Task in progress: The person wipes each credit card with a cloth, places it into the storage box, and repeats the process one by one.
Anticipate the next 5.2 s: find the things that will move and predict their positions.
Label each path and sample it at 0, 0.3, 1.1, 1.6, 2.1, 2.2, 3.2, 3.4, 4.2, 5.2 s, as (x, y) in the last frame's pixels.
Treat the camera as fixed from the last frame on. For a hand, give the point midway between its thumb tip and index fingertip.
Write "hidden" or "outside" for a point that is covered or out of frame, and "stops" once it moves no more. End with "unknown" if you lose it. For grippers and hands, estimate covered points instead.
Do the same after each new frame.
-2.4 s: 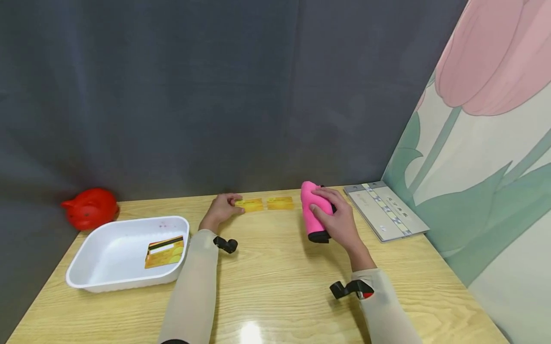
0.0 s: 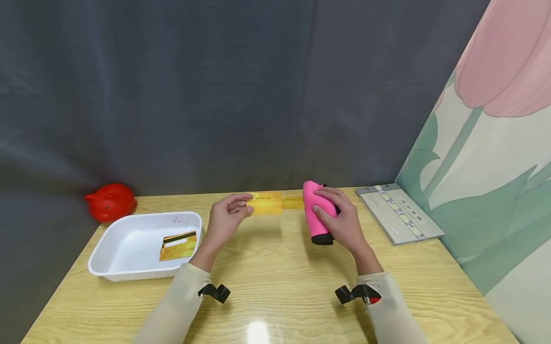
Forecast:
pink cloth with black edge: (318, 212) (310, 215) (294, 224) (284, 230) (284, 231) (286, 229) (305, 218) stops
yellow credit card: (264, 204) (261, 207) (265, 209) (263, 213) (261, 215) (263, 214) (267, 209) (267, 207) (262, 205) (268, 211)
left hand: (259, 203) (255, 207) (261, 210) (266, 212) (267, 212) (267, 212) (259, 210) (262, 210) (255, 204) (263, 210)
right hand: (320, 201) (312, 204) (295, 214) (282, 223) (282, 223) (285, 221) (305, 209) (306, 209) (306, 208) (302, 210)

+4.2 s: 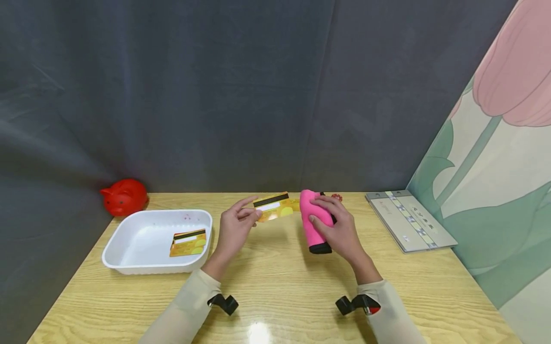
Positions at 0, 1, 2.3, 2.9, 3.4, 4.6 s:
pink cloth with black edge: (315, 222) (312, 222) (294, 235) (320, 219) (327, 216) (327, 215)
yellow credit card: (272, 206) (278, 212) (270, 219) (281, 213) (246, 202) (191, 203)
left hand: (265, 205) (273, 211) (279, 215) (276, 212) (238, 200) (183, 201)
right hand: (316, 211) (312, 212) (292, 227) (321, 209) (329, 205) (329, 204)

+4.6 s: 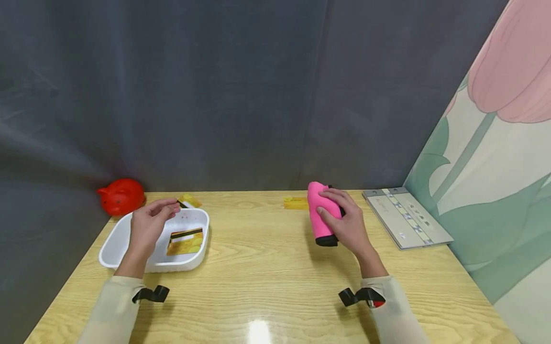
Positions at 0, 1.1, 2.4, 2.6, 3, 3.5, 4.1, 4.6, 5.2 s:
pink cloth with black edge: (323, 213) (322, 215) (334, 210) (337, 209) (340, 210) (341, 209) (341, 209) (337, 210) (323, 214)
yellow credit card: (296, 203) (296, 203) (296, 203) (296, 203) (296, 203) (297, 202) (296, 203) (287, 204) (274, 204)
left hand: (179, 201) (187, 191) (282, 194) (288, 198) (296, 201) (294, 202) (292, 204) (284, 201) (270, 203)
right hand: (325, 202) (324, 203) (338, 198) (341, 197) (345, 197) (346, 197) (344, 197) (342, 198) (326, 202)

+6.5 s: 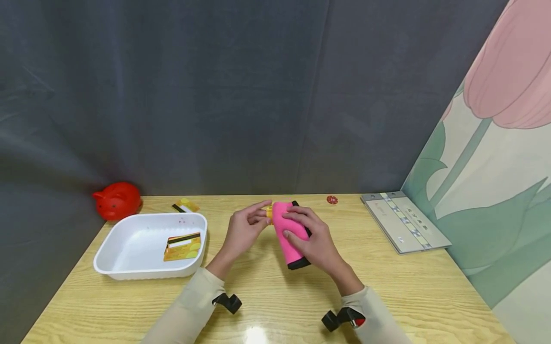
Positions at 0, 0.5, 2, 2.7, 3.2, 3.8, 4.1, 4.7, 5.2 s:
pink cloth with black edge: (291, 234) (300, 230) (317, 221) (317, 221) (317, 220) (297, 231) (291, 236) (299, 230) (314, 224)
left hand: (278, 210) (278, 211) (269, 208) (269, 208) (273, 211) (277, 212) (279, 212) (279, 212) (268, 206)
right hand: (289, 226) (299, 221) (319, 210) (319, 210) (318, 209) (296, 222) (289, 227) (299, 221) (315, 213)

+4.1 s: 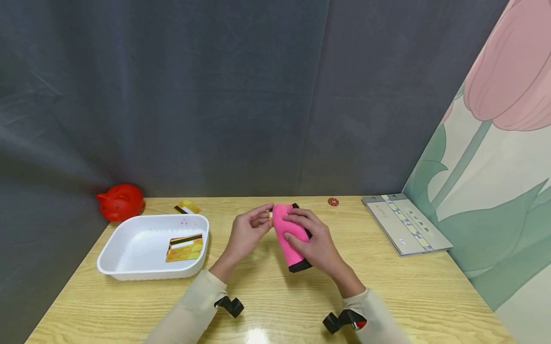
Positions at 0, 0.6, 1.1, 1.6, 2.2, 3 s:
pink cloth with black edge: (292, 237) (300, 231) (315, 225) stops
yellow credit card: (270, 218) (277, 217) (275, 212) (222, 210) (186, 233) (188, 239)
left hand: (280, 213) (280, 213) (269, 207) (215, 204) (180, 226) (182, 235)
right hand: (290, 228) (300, 222) (316, 214) (321, 212) stops

